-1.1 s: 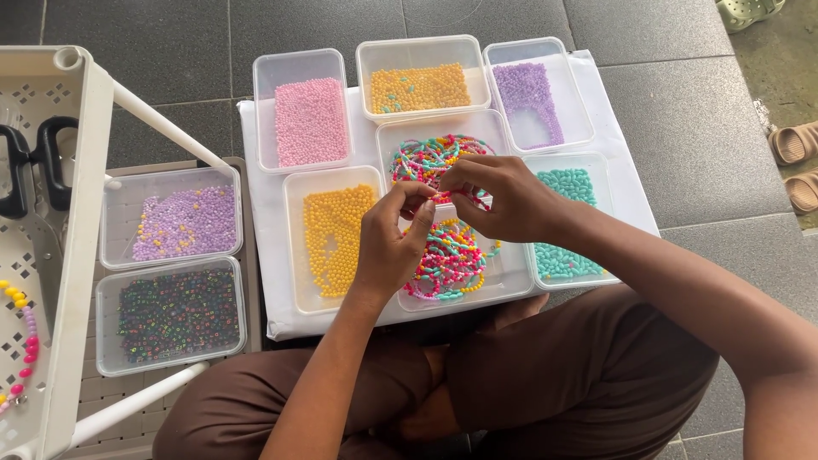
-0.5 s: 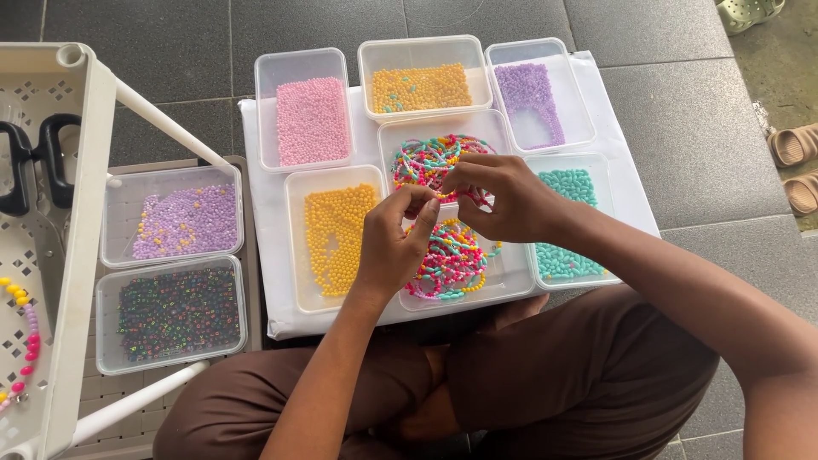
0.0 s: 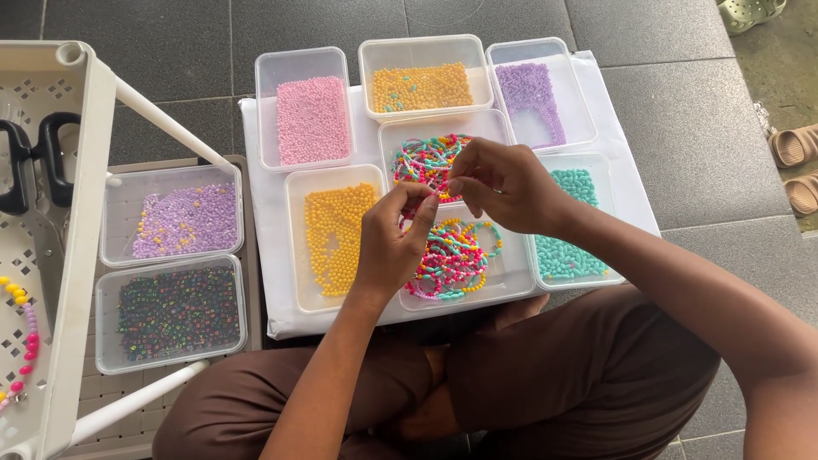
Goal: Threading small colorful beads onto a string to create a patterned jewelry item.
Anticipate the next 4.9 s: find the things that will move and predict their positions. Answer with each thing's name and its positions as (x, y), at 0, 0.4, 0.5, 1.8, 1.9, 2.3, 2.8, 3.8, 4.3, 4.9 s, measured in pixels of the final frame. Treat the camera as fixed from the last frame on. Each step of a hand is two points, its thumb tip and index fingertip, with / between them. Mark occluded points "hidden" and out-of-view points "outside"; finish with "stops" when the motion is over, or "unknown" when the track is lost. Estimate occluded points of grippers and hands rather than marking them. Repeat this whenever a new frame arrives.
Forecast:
left hand: (433, 197)/(436, 196) (423, 192)/(432, 196) (424, 194)/(433, 198) (430, 199)/(438, 201) (433, 199)/(438, 201) (437, 202)/(441, 199) (436, 202)/(442, 200) (432, 196)/(438, 194) (434, 197)/(436, 192) (425, 196)/(420, 171)
right hand: (462, 189)/(451, 183) (461, 191)/(452, 187) (459, 189)/(449, 184) (460, 195)/(442, 189) (461, 190)/(443, 185) (468, 190)/(447, 183) (460, 192)/(436, 181) (465, 181)/(439, 170) (462, 177)/(439, 161) (463, 168)/(446, 163)

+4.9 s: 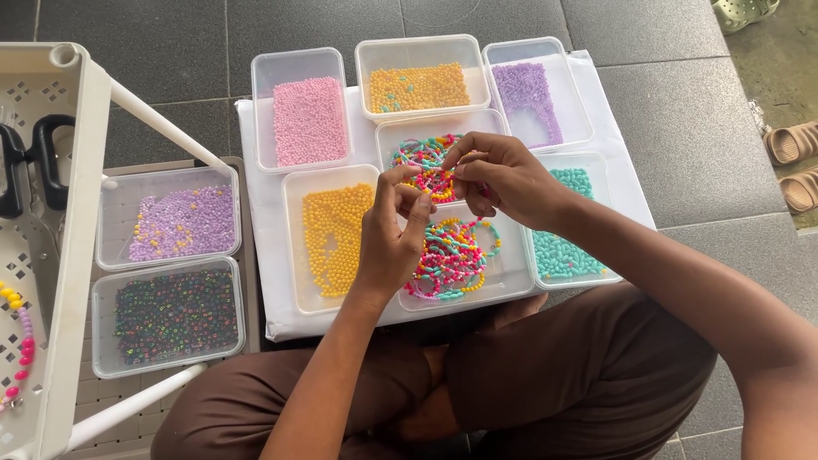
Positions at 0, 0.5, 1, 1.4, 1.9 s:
colorful beaded string: (444, 181) (446, 181) (448, 185) (448, 197) (447, 202)
left hand: (426, 196)/(420, 171) (430, 201)/(430, 182) (441, 206)/(447, 193) (443, 207)/(447, 194) (434, 203)/(443, 200)
right hand: (463, 167)/(446, 163) (467, 169)/(450, 164) (463, 172)/(444, 171) (455, 188)/(441, 189) (460, 206)/(449, 206)

